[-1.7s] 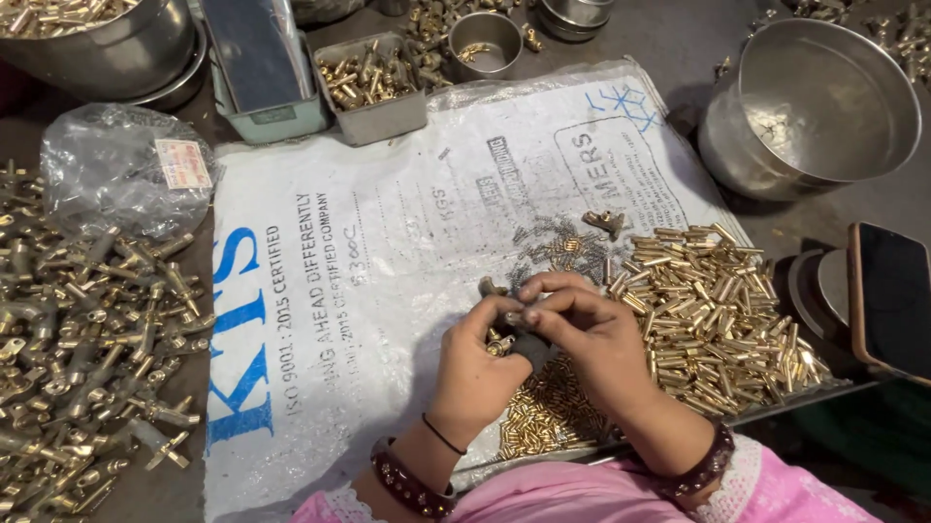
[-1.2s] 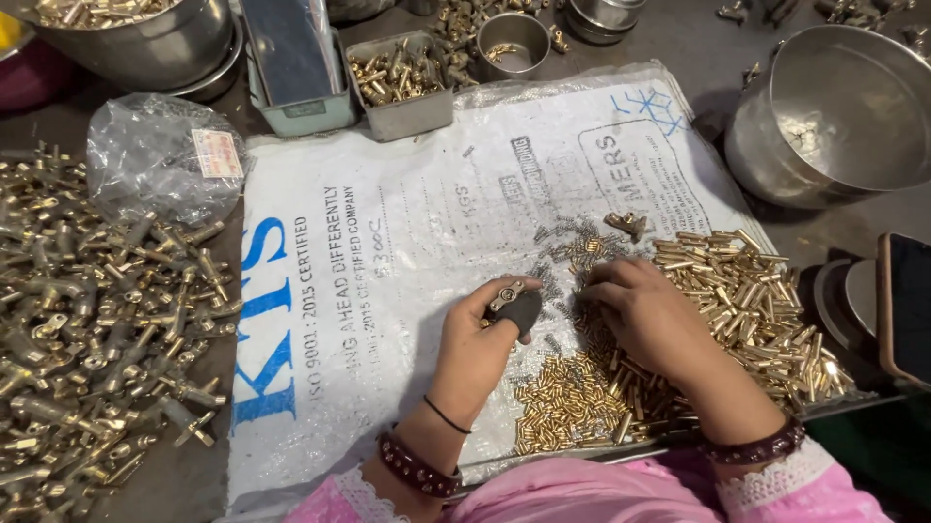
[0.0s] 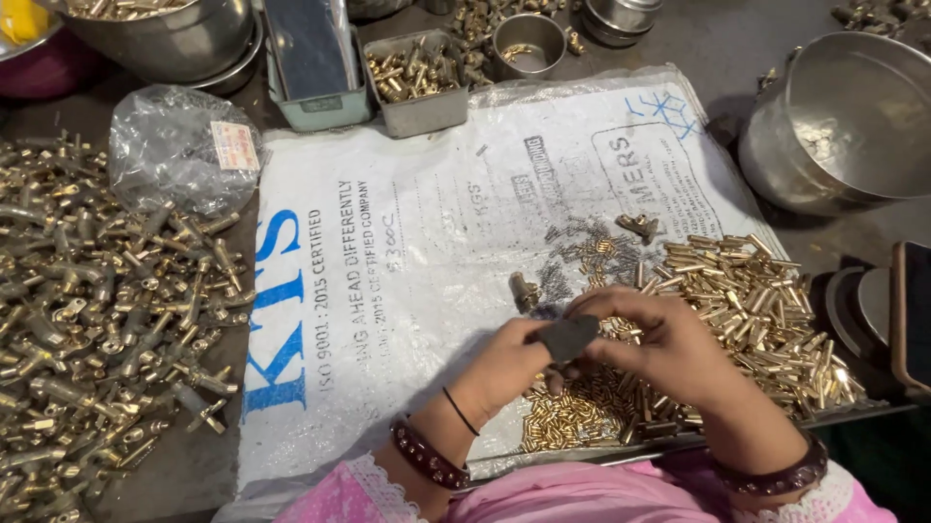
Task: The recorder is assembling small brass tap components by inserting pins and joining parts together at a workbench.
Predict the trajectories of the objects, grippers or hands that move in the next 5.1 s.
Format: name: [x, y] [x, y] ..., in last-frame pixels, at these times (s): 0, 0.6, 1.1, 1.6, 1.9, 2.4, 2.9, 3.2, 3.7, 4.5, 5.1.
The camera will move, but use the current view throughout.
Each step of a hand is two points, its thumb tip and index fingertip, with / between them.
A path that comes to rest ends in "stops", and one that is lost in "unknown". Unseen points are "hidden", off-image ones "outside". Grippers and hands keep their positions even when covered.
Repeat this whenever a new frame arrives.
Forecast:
brass tap body: [553, 353] [533, 332] [518, 354] [527, 355] [534, 348] [13, 200] hidden hidden hidden hidden hidden
brass tap body: [522, 291] [522, 291] [522, 291] [522, 291] [522, 291] [522, 291] [493, 284] [493, 303] [416, 331] [518, 375] [512, 372]
left hand: [580, 354]/[585, 363] [548, 324]/[564, 322] [521, 305]/[535, 310] [531, 308]/[548, 317] [541, 312]/[561, 321] [53, 204]/[9, 193] [461, 284]/[495, 265] [475, 314]/[491, 294] [424, 357]/[435, 328] [527, 400]/[545, 372] [519, 401]/[542, 368]
right hand: [593, 340]/[581, 319] [583, 293]/[590, 282] [555, 331]/[548, 317] [560, 338]/[560, 322] [561, 343]/[561, 324] [608, 340]/[602, 325] [568, 354]/[568, 339] [582, 341]/[575, 326] [499, 348]/[491, 339] [558, 392]/[555, 379] [614, 317]/[603, 291]

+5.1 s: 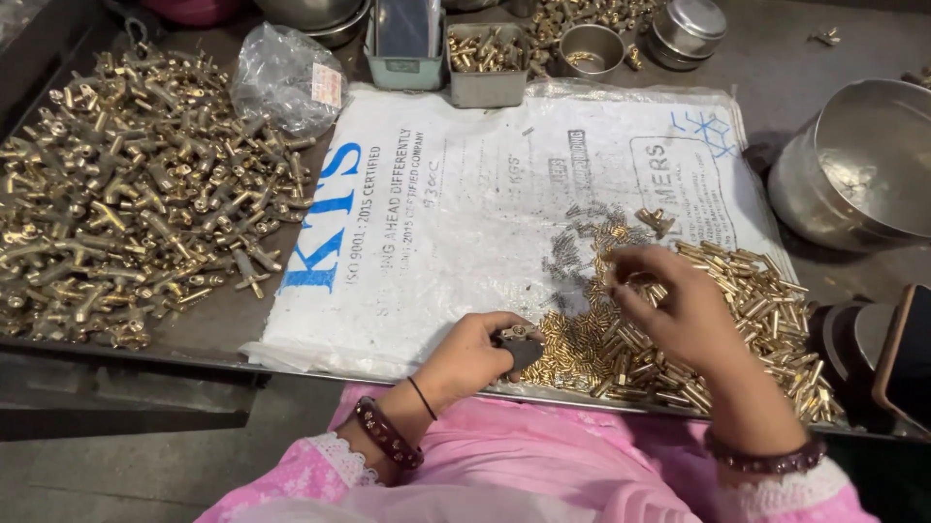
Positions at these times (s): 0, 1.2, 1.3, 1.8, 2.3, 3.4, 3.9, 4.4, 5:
brass tap body: [515, 334] [491, 335] [488, 331] [486, 330] [494, 344] [493, 327] stops
left hand: [515, 359]/[543, 336] [499, 297]/[514, 330] [493, 293]/[508, 330] [485, 282]/[503, 331] [496, 313]/[513, 323] [511, 346]/[526, 326] [519, 337]/[530, 320] [513, 350]/[529, 317] [517, 347]/[536, 326]
right hand: [617, 301]/[612, 277] [551, 325]/[547, 310] [552, 328]/[547, 317] [534, 321]/[527, 310] [512, 332]/[516, 320] [554, 310]/[548, 295] [556, 313]/[554, 304] [529, 322]/[526, 310] [636, 296]/[644, 282]

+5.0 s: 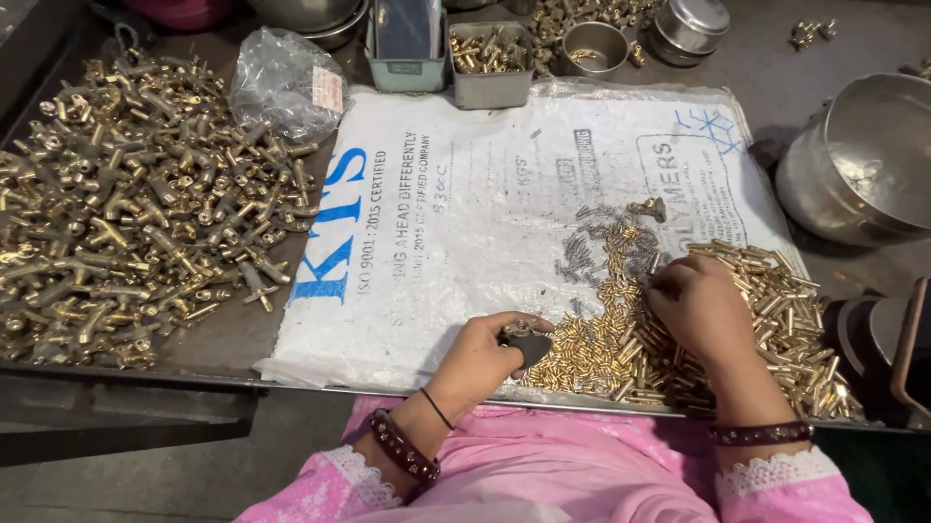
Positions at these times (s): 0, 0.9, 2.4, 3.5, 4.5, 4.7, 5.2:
brass tap body: [515, 331] [517, 371] [508, 352] [503, 329] [511, 339] [514, 338] [524, 334]
brass tap body: [647, 209] [647, 209] [647, 209] [517, 317] hidden hidden hidden
left hand: [533, 348]/[552, 327] [542, 349]/[555, 353] [509, 317]/[527, 328] [522, 336]/[526, 315] [523, 362]/[544, 343] [531, 358]/[548, 345] [531, 356]/[551, 335]
right hand: [651, 294]/[659, 279] [551, 349]/[552, 331] [532, 344]/[532, 332] [581, 312]/[583, 302] [583, 307]/[583, 292] [582, 304]/[580, 285] [568, 322]/[557, 313]

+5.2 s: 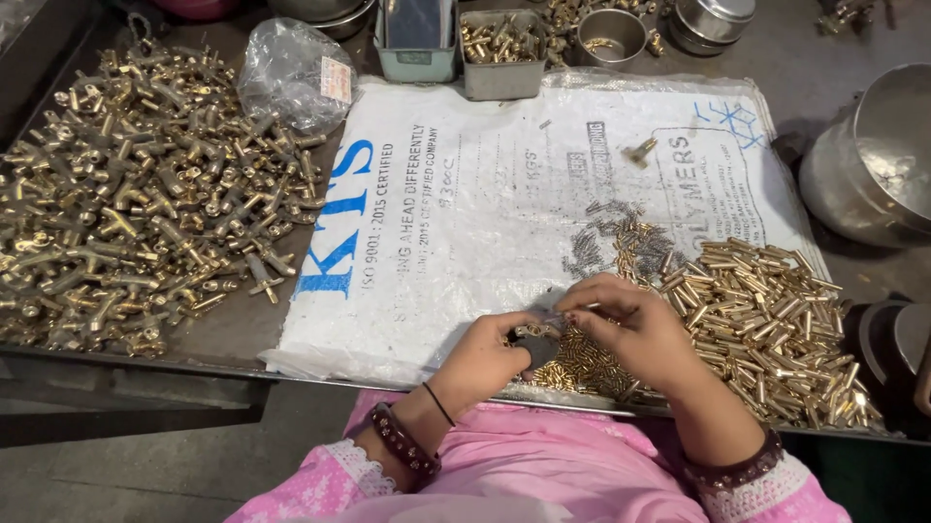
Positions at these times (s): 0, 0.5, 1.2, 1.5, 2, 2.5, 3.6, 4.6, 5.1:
brass tap body: [529, 331] [531, 334] [526, 325] [526, 328] [521, 321] [532, 339] [534, 345] [505, 347] [501, 355]
left hand: [537, 354]/[558, 333] [535, 360]/[558, 334] [536, 347]/[549, 322] [537, 350]/[551, 325] [528, 344]/[549, 316] [544, 355]/[549, 339] [541, 365]/[557, 354] [512, 293]/[533, 337] [505, 309]/[523, 327]
right hand: [575, 320]/[564, 310] [579, 315]/[577, 301] [571, 331]/[560, 317] [582, 317]/[575, 301] [654, 258]/[656, 244] [668, 272]/[679, 260] [570, 337]/[555, 305] [572, 316]/[574, 307] [536, 337]/[536, 323]

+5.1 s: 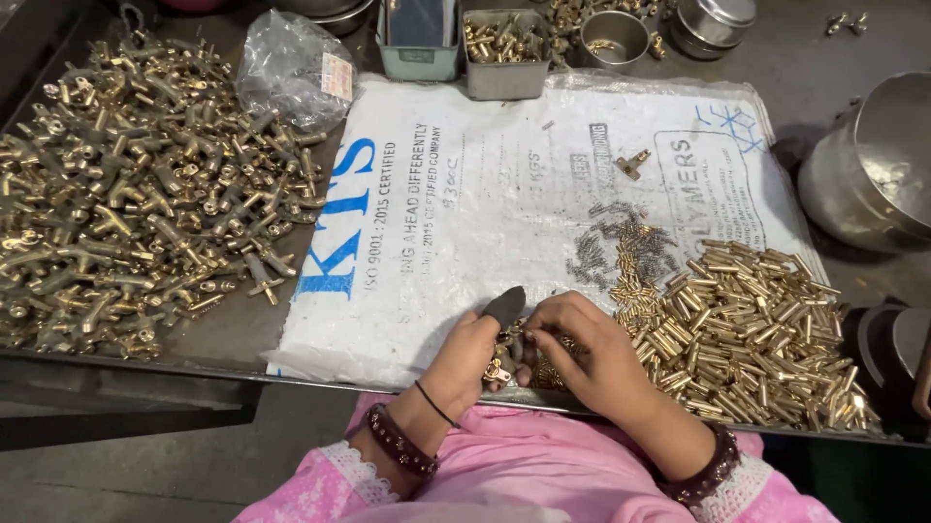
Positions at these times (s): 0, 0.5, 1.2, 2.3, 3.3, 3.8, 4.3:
brass tap body: [631, 164] [631, 164] [631, 164] [619, 157] [556, 263] [557, 277] [539, 252]
brass tap body: hidden hidden hidden [640, 195] [640, 195] [640, 195] [648, 215]
left hand: [506, 310]/[524, 328] [517, 318]/[536, 328] [252, 172]/[209, 143] [558, 265]/[567, 245] [555, 288]/[562, 262] [556, 299]/[565, 281] [562, 269]/[576, 230]
right hand: [539, 339]/[539, 325] [539, 347]/[542, 333] [586, 345]/[586, 329] [619, 168]/[617, 151] [610, 266]/[607, 249] [578, 277]/[573, 262] [657, 218]/[659, 210]

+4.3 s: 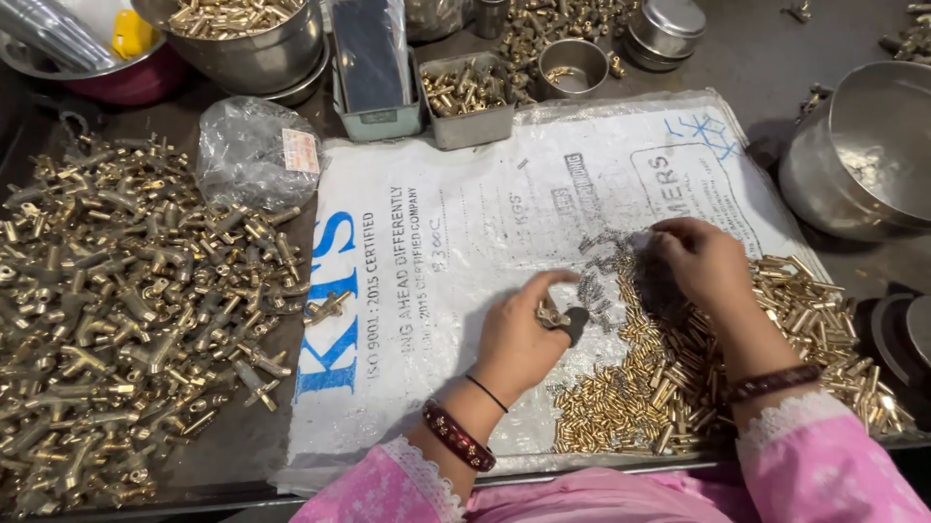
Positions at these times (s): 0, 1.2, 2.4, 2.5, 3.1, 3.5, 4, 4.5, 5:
brass tap body: [551, 312] [553, 313] [549, 302] [555, 306] [565, 311] [561, 310] [574, 320] [584, 333] [563, 337]
brass tap body: [649, 241] [560, 309] [555, 294] [562, 301] [576, 309] [572, 306] [583, 317] [591, 330] [566, 337]
left hand: [578, 325]/[584, 281] [569, 331]/[559, 293] [572, 328]/[572, 299] [563, 332]/[576, 306] [570, 336]/[588, 315] [567, 337]/[580, 301] [582, 344]/[597, 323] [598, 358]/[612, 338] [576, 311]/[588, 333]
right hand: [658, 242]/[658, 232] [622, 310]/[615, 287] [702, 262]/[706, 248] [703, 258]/[711, 243] [611, 288]/[603, 269] [602, 304]/[590, 281] [617, 303]/[615, 288] [613, 313]/[609, 299] [612, 336]/[605, 315]

